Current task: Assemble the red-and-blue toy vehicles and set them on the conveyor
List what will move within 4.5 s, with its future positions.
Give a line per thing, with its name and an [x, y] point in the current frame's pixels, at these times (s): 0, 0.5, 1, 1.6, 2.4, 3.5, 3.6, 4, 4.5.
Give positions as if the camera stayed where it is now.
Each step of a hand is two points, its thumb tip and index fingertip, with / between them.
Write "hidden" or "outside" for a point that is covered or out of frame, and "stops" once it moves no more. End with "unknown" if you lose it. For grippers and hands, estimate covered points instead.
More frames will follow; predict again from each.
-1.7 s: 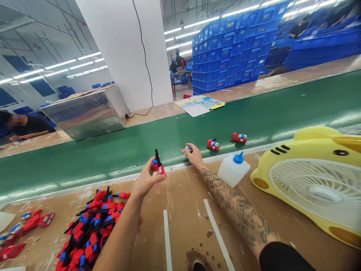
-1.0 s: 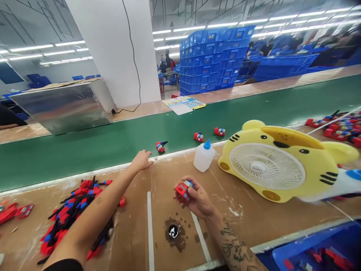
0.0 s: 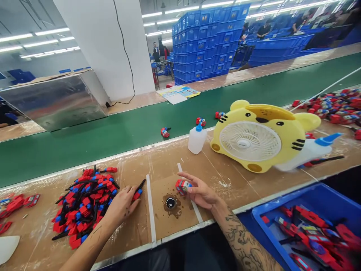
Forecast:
red toy vehicle body: [183, 186] [187, 183] [189, 182] [180, 181] [153, 158] [168, 129] stops
red-and-blue part with black barrel: [138, 193] [161, 206] [168, 210] [161, 185] [145, 154] [167, 125] stops
left hand: [136, 198]/[139, 190] [151, 208]/[165, 209] [161, 211]/[169, 215] [162, 194]/[162, 182] [161, 159]/[148, 151] [164, 137]/[157, 128] [162, 140]/[156, 134] [169, 160]/[169, 161] [168, 161]/[169, 164]
right hand: [188, 191]/[180, 174] [191, 188]/[187, 177] [193, 186]/[188, 175] [181, 191]/[181, 175] [155, 167]/[153, 155] [167, 155]/[170, 152] [168, 155]/[169, 153] [169, 159]/[166, 158] [170, 160]/[166, 161]

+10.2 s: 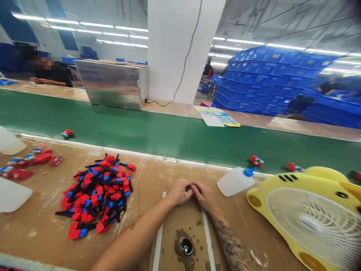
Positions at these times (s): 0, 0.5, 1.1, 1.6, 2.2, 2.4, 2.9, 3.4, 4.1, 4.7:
red-and-blue part with black barrel: hidden hidden hidden hidden hidden hidden hidden hidden [104, 226] [118, 225]
left hand: [192, 189]/[193, 191] [191, 189]/[193, 192] [192, 189]/[193, 192] [191, 190]/[192, 192] [190, 190]/[193, 193] [191, 189]/[193, 192] [191, 189]/[193, 192] [191, 190]/[193, 192] [102, 233]/[109, 220] [116, 229]/[121, 220]
right hand: [192, 186]/[188, 186] [195, 186]/[189, 186] [195, 186]/[189, 186] [191, 187]/[189, 186] [190, 189]/[190, 186] [195, 186]/[189, 186] [195, 185]/[189, 183] [194, 186]/[189, 181] [191, 188]/[189, 185] [151, 165]/[154, 170]

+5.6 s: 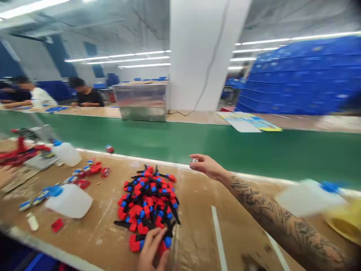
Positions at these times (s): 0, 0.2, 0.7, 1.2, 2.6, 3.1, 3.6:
red toy vehicle body: [195, 160] [259, 202] [305, 226] [292, 219] [264, 207] [222, 158] hidden
red-and-blue part with black barrel: [165, 243] [165, 240] [209, 263] [209, 261] [220, 186] [200, 149] [202, 153]
left hand: [167, 251]/[167, 232] [181, 256]/[177, 235] outside outside [286, 214]/[270, 194] [236, 163]/[224, 154] [224, 150]/[218, 150]
right hand: [190, 164]/[189, 158] [248, 195]/[241, 190] [291, 221]/[274, 207] [288, 218]/[272, 204] [280, 218]/[279, 203] [252, 213]/[257, 199] [256, 214]/[256, 210]

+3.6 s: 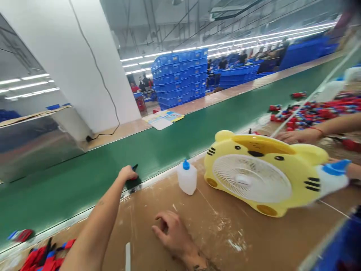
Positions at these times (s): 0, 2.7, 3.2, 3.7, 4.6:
red-and-blue part with black barrel: [134, 169] [171, 150] stops
red toy vehicle body: [21, 236] [150, 229] [147, 238] [143, 251] [160, 228]
left hand: [135, 165]/[132, 167] [129, 251]/[131, 252] outside outside outside
right hand: [153, 228]/[154, 222] [158, 206]/[156, 204] unknown

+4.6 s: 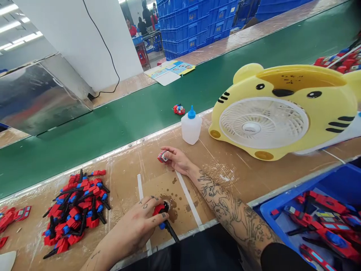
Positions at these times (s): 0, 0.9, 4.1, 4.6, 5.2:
red toy vehicle body: [164, 157] [159, 160] hidden hidden [139, 129]
red-and-blue part with black barrel: [162, 217] [147, 161] hidden hidden [138, 125]
left hand: [152, 220]/[170, 216] [151, 166]/[150, 158] unknown
right hand: [164, 155]/[161, 149] [156, 168]/[158, 153] outside [277, 145]/[281, 141] [165, 157]/[168, 152]

